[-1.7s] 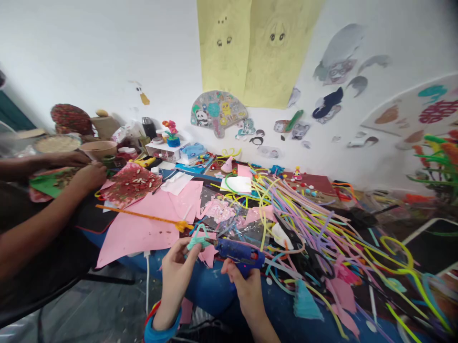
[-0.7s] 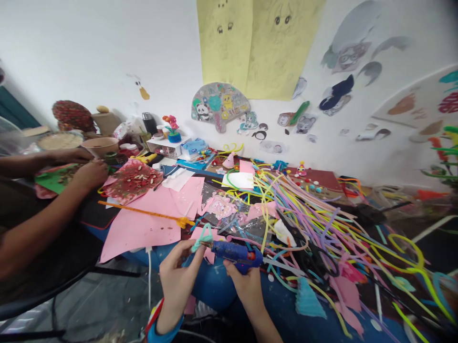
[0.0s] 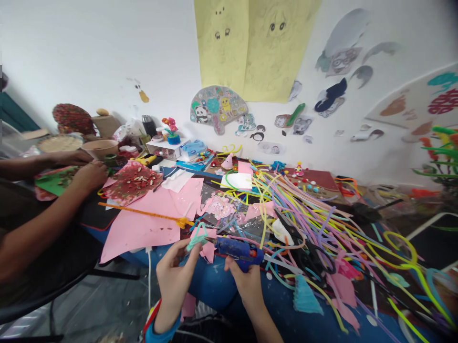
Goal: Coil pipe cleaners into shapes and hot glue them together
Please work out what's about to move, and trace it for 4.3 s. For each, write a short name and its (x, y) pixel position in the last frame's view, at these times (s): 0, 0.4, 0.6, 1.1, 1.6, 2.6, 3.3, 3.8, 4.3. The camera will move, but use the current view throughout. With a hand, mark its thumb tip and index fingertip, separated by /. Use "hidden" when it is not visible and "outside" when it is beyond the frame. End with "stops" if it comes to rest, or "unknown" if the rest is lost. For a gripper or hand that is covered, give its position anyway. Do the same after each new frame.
blue hot glue gun: (241, 252) (227, 228) (216, 225) (221, 232) stops
mint green coiled pipe cleaner triangle: (198, 239) (141, 228) (175, 234) (225, 241) (240, 250) (286, 301) (281, 273) stops
short mint green pipe cleaner: hidden hidden hidden hidden hidden (286, 329) (352, 292) (385, 315) (377, 307)
left hand: (199, 244)/(195, 242) (146, 230)/(144, 232) (175, 236)/(173, 237) (224, 247)/(220, 244) (241, 254)/(236, 252) (282, 299)/(279, 294) (277, 272)/(274, 272) (281, 277)/(278, 269) (281, 279)/(280, 272)
right hand: (227, 255)/(226, 268) (222, 233)/(216, 243) (215, 226)/(219, 232) (320, 208)/(323, 214) (317, 203)/(320, 198) (299, 301)/(276, 283) (345, 297)/(330, 281) (301, 288)/(299, 288) (301, 287)/(297, 288)

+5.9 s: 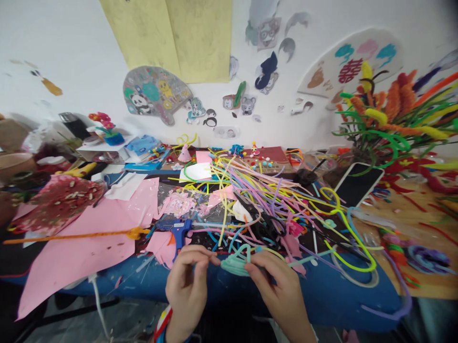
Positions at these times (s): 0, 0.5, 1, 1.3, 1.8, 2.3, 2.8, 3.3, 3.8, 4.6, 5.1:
mint green coiled pipe cleaner triangle: (237, 262) (236, 262) (232, 262) (234, 262) (235, 269) (238, 268) (238, 267) (235, 270) (231, 274) (235, 271) (242, 260)
short mint green pipe cleaner: (304, 261) (299, 262) (296, 261) (296, 262) (293, 262) (297, 258) (297, 258) (288, 263) stops
left hand: (199, 257)/(207, 266) (225, 266)/(228, 260) (221, 264)/(224, 262) (221, 263)/(226, 263) (225, 267)/(226, 269) (173, 231)/(163, 230) (193, 246)/(188, 227) (233, 263)/(233, 269) (234, 278)/(241, 263) (199, 268)/(197, 280) (237, 275)/(243, 257)
right hand: (247, 263)/(248, 271) (248, 267)/(245, 269) (243, 267)/(242, 269) (244, 266)/(243, 269) (243, 267)/(245, 279) (250, 266)/(250, 277) (250, 266)/(250, 276) (243, 273)/(242, 280) (240, 274)/(240, 284) (243, 267)/(248, 284) (244, 263)/(243, 270)

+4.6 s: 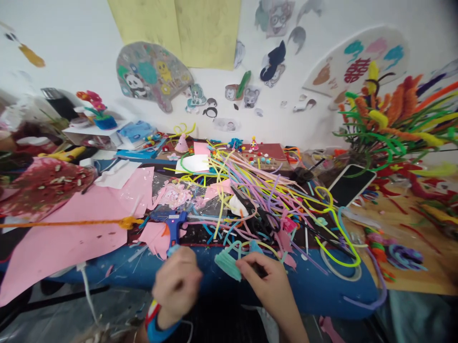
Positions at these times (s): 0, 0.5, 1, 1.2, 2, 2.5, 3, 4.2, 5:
mint green coiled pipe cleaner triangle: (230, 263) (238, 253) (237, 252) (236, 250) (236, 256) (237, 258) (237, 262) (303, 258) (239, 256)
short mint green pipe cleaner: (283, 258) (284, 257) (284, 258) (288, 255) (288, 256) (291, 258) (292, 259) (253, 294) (238, 279)
left hand: (196, 260)/(193, 272) (232, 267)/(240, 250) (231, 254)/(236, 253) (229, 246)/(232, 246) (232, 250)/(233, 248) (233, 252)/(232, 255) (236, 260)/(239, 258) (230, 254)/(236, 247) (237, 248)/(239, 243)
right hand: (239, 260)/(242, 276) (240, 256)/(238, 263) (242, 259)/(238, 260) (248, 258)/(244, 261) (244, 258)/(242, 260) (247, 259)/(244, 264) (248, 266)/(245, 271) (286, 259)/(283, 264) (251, 262)/(248, 263)

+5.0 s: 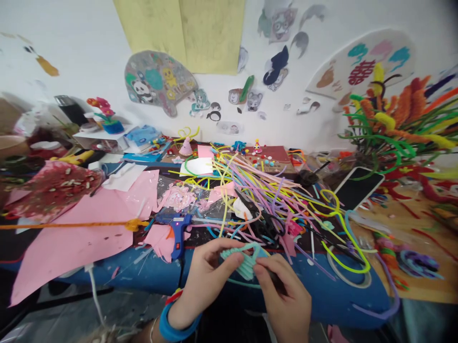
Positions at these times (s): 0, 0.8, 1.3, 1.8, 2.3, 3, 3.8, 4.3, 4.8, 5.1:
mint green coiled pipe cleaner triangle: (244, 260) (246, 252) (247, 258) (246, 258) (241, 262) (243, 272) (237, 272) (238, 269) (236, 276) (237, 267)
short mint green pipe cleaner: (243, 284) (247, 284) (248, 284) (245, 284) (242, 288) (251, 301) (247, 305) (249, 308) (259, 317) (259, 317)
left hand: (242, 252)/(244, 247) (240, 260)/(249, 253) (241, 258)/(245, 256) (243, 251)/(243, 254) (247, 260)/(245, 263) (186, 227)/(194, 256) (215, 242)/(222, 258) (237, 267)/(237, 269) (237, 265)/(235, 276) (231, 258)/(232, 252)
right hand: (256, 266)/(253, 268) (253, 264)/(245, 262) (255, 258)/(252, 258) (252, 259)/(250, 260) (248, 264)/(246, 270) (254, 267)/(253, 281) (248, 269)/(248, 283) (249, 271)/(244, 273) (246, 275)/(241, 277) (248, 267)/(242, 269)

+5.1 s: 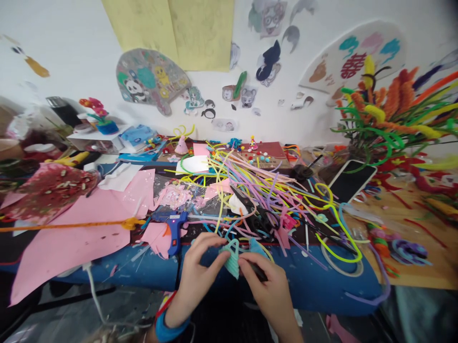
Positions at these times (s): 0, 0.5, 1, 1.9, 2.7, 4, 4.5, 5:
mint green coiled pipe cleaner triangle: (231, 260) (234, 254) (235, 260) (239, 255) (235, 258) (232, 264) (226, 277) (226, 275)
left hand: (225, 252)/(226, 246) (228, 263)/(237, 252) (232, 259)/(236, 253) (236, 269)/(240, 250) (233, 258)/(234, 253) (210, 244)/(209, 257) (227, 261)/(231, 247) (227, 257)/(228, 260)
right hand: (241, 260)/(235, 263) (238, 261)/(230, 259) (243, 257)/(240, 262) (245, 253)/(242, 258) (246, 256)/(243, 259) (244, 257)/(240, 265) (235, 268)/(232, 278) (234, 266)/(233, 276)

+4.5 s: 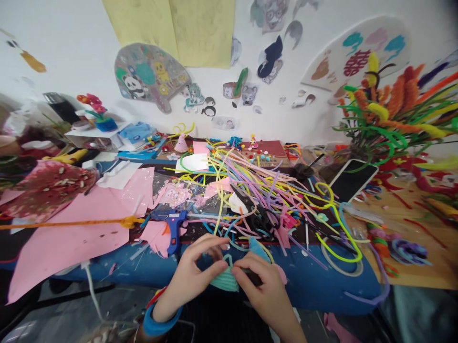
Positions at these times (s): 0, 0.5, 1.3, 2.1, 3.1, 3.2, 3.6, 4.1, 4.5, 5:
mint green coiled pipe cleaner triangle: (225, 276) (226, 274) (231, 264) (233, 275) (231, 265) (231, 266) (235, 256) (229, 259) (231, 263) (235, 263)
left hand: (227, 261)/(231, 246) (227, 256)/(228, 260) (229, 258)/(228, 262) (229, 260)/(237, 268) (229, 257)/(233, 262) (230, 257)/(233, 262) (234, 272)/(237, 249) (228, 261)/(231, 255) (232, 258)/(233, 254) (232, 258)/(234, 259)
right hand: (235, 267)/(232, 278) (234, 265)/(233, 275) (238, 259)/(235, 266) (239, 263)/(236, 268) (236, 262)/(236, 266) (237, 262)/(235, 266) (241, 254)/(238, 262) (238, 257)/(240, 254) (240, 256)/(238, 261) (240, 261)/(238, 265)

